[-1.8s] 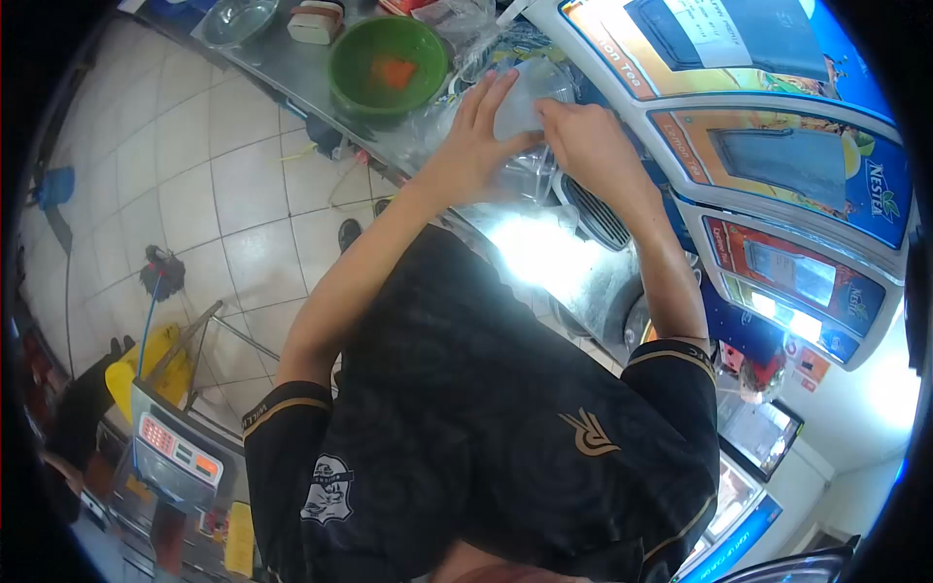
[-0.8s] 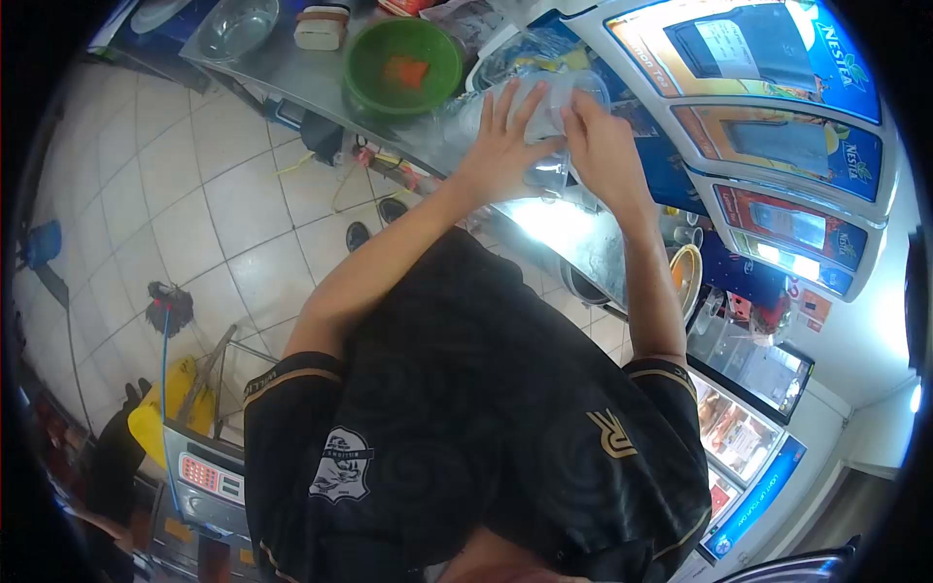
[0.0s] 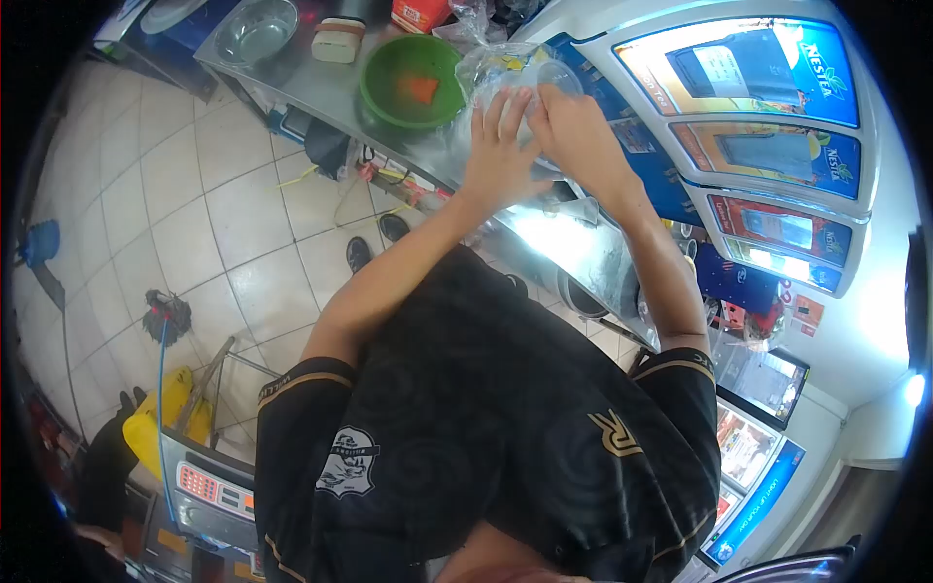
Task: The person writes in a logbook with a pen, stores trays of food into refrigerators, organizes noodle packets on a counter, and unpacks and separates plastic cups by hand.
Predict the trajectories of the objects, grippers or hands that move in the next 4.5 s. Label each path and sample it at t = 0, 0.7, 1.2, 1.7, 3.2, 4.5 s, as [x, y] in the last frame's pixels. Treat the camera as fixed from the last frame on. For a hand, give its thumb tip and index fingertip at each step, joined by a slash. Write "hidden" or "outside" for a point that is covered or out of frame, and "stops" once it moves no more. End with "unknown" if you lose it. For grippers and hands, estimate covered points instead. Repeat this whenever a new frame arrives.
stack of clear plastic cups in a sleeve: [503, 105] [512, 95] [500, 81] [523, 108] [502, 115] [502, 115]
clear plastic cup: [551, 87] [595, 69] [672, 148] [594, 161] [520, 341] [493, 509]
left hand: [546, 180]/[555, 124] [547, 175]/[552, 121] [551, 63]/[510, 10] [554, 124]/[557, 64] [535, 369]/[512, 307] [440, 516]/[397, 496]
right hand: [533, 109]/[544, 110] [617, 95]/[611, 79] [678, 191]/[689, 173] [605, 192]/[609, 176] [528, 307]/[519, 304] [477, 501]/[477, 500]

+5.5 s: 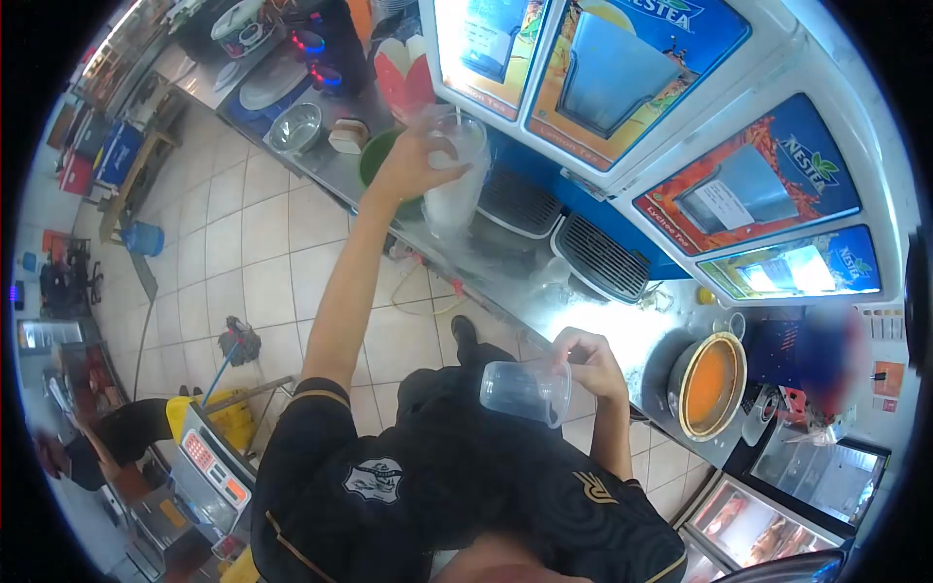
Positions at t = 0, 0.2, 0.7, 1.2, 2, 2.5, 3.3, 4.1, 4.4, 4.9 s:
clear plastic cup: [525, 392] [522, 363] [506, 348] [491, 372] [426, 483] [403, 517] [387, 531] [345, 455] [348, 423] [379, 458]
left hand: [464, 170]/[449, 158] [465, 178]/[446, 162] [470, 165]/[459, 116] [469, 406]/[507, 345] [412, 509]/[431, 470] [400, 538]/[405, 490] [389, 550]/[389, 508] [355, 482]/[337, 446] [350, 484]/[335, 454] [337, 496]/[358, 446]
right hand: [551, 369]/[561, 362] [550, 345]/[560, 338] [539, 330]/[547, 321] [515, 351]/[526, 340] [436, 466]/[442, 456] [411, 500]/[411, 491] [400, 516]/[395, 510] [342, 431]/[330, 437] [315, 396]/[320, 394] [408, 480]/[361, 441]

